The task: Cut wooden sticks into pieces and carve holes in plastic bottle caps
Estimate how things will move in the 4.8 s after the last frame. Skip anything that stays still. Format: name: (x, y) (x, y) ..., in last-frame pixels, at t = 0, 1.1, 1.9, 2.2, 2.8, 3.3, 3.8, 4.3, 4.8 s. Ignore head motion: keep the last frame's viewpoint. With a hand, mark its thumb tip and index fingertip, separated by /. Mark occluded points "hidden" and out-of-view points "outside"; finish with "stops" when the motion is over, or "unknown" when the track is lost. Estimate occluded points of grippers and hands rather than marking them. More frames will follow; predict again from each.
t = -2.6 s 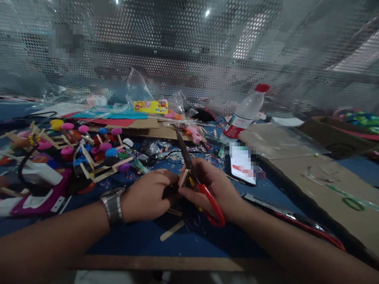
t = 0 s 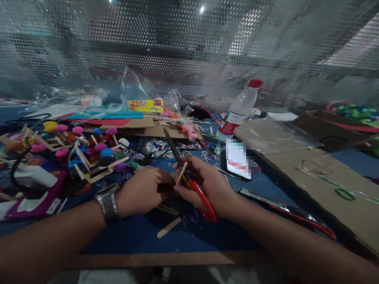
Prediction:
red and yellow scissors: (187, 178) (193, 174) (193, 176) (196, 172) (200, 169) (199, 169) (198, 170) (198, 171) (195, 172)
wooden craft stick: (181, 174) (180, 167) (181, 169) (184, 167) (186, 164) (186, 163) (185, 162) (181, 158) (165, 144)
left hand: (175, 192)/(173, 199) (172, 188)/(177, 195) (183, 199)/(181, 203) (184, 195)/(181, 200) (184, 188)/(182, 192) (184, 189)/(181, 191) (184, 189)/(181, 190) (182, 186)/(177, 185) (177, 164)/(169, 162)
right hand: (176, 188)/(174, 169) (175, 180)/(179, 165) (170, 188)/(181, 173) (174, 182)/(185, 169) (174, 176)/(186, 164) (175, 178)/(185, 164) (175, 177)/(185, 164) (175, 182)/(183, 160) (175, 178)/(182, 148)

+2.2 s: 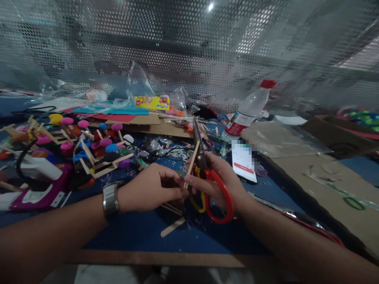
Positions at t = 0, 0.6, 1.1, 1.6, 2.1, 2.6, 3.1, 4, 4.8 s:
red and yellow scissors: (204, 172) (208, 169) (208, 169) (207, 170) (206, 171) (202, 171) (199, 170) (200, 157) (198, 156)
wooden craft stick: (191, 166) (194, 163) (193, 162) (192, 161) (188, 156) (172, 141) (169, 134) (179, 143) (168, 134)
left hand: (190, 194)/(187, 199) (190, 187)/(187, 191) (191, 188)/(187, 190) (190, 188)/(187, 189) (188, 185)/(183, 183) (185, 162)/(176, 160) (185, 159)/(174, 156) (191, 169)/(183, 169) (184, 155)/(174, 154)
right hand: (181, 181)/(191, 168) (182, 175)/(193, 163) (182, 177)/(192, 163) (182, 175)/(192, 163) (182, 180)/(190, 159) (182, 176)/(189, 146) (180, 183)/(184, 156) (181, 178)/(184, 156) (194, 165)/(189, 145)

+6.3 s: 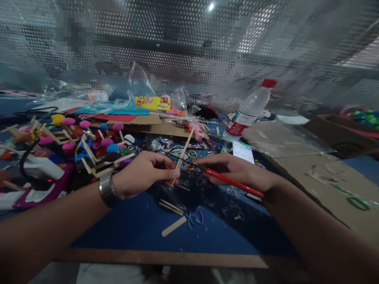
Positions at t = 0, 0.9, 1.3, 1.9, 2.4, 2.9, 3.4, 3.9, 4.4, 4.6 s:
red and yellow scissors: (208, 171) (203, 166) (204, 172) (206, 170) (206, 172) (207, 175) stops
wooden craft stick: (184, 154) (184, 143) (188, 145) (187, 144) (186, 146) (185, 148) stops
left hand: (186, 178)/(180, 178) (175, 155)/(172, 155) (175, 158)/(172, 157) (181, 160)/(175, 156) (180, 163)/(175, 160) (181, 165)/(175, 162) (181, 169)/(175, 168) stops
right hand: (206, 182)/(189, 168) (197, 169)/(187, 168) (190, 187)/(184, 173) (196, 186)/(186, 174) (198, 189)/(189, 178) (199, 191)/(196, 182) stops

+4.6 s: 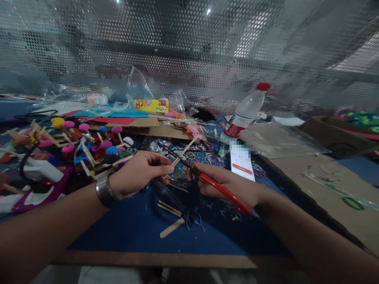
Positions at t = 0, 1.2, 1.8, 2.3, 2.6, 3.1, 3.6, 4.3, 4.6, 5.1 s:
right hand: (200, 192)/(194, 185) (200, 192)/(192, 182) (200, 192)/(194, 185) (202, 195)/(192, 185) (200, 197)/(192, 184) (203, 194)/(194, 186) (202, 196)/(196, 184) (201, 194)/(196, 188) (200, 196)/(192, 186) (191, 202)/(180, 172)

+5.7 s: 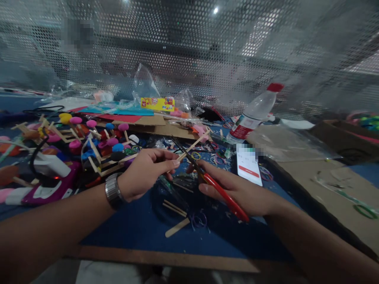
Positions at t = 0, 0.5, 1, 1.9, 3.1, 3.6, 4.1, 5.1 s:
right hand: (196, 189)/(187, 173) (201, 194)/(194, 179) (206, 195)/(199, 186) (199, 196)/(190, 178) (206, 198)/(184, 174) (205, 197)/(186, 179) (206, 200)/(190, 180) (203, 201)/(192, 180)

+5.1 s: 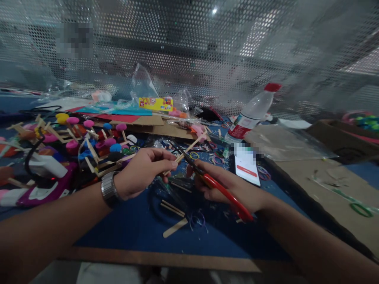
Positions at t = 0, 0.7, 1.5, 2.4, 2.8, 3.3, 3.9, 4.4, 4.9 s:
red and yellow scissors: (208, 178) (211, 181) (208, 183) (207, 182) (205, 174) (215, 179) (210, 187) (211, 193) (212, 194)
wooden craft stick: (189, 149) (193, 150) (195, 153) (195, 150) (191, 142) (191, 146) (186, 137) (197, 155) (202, 177)
left hand: (180, 167)/(176, 164) (181, 170)/(180, 167) (181, 172)/(180, 170) (181, 170)/(180, 168) (179, 164)/(177, 163) (177, 164)/(177, 166) (176, 156)/(175, 155) (180, 168)/(181, 170) (178, 180)/(181, 183)
right hand: (201, 201)/(190, 180) (206, 193)/(185, 174) (202, 195)/(183, 173) (196, 193)/(193, 175) (193, 186)/(191, 162) (205, 190)/(199, 170) (214, 192)/(206, 174) (229, 187)/(220, 179) (283, 214)/(274, 205)

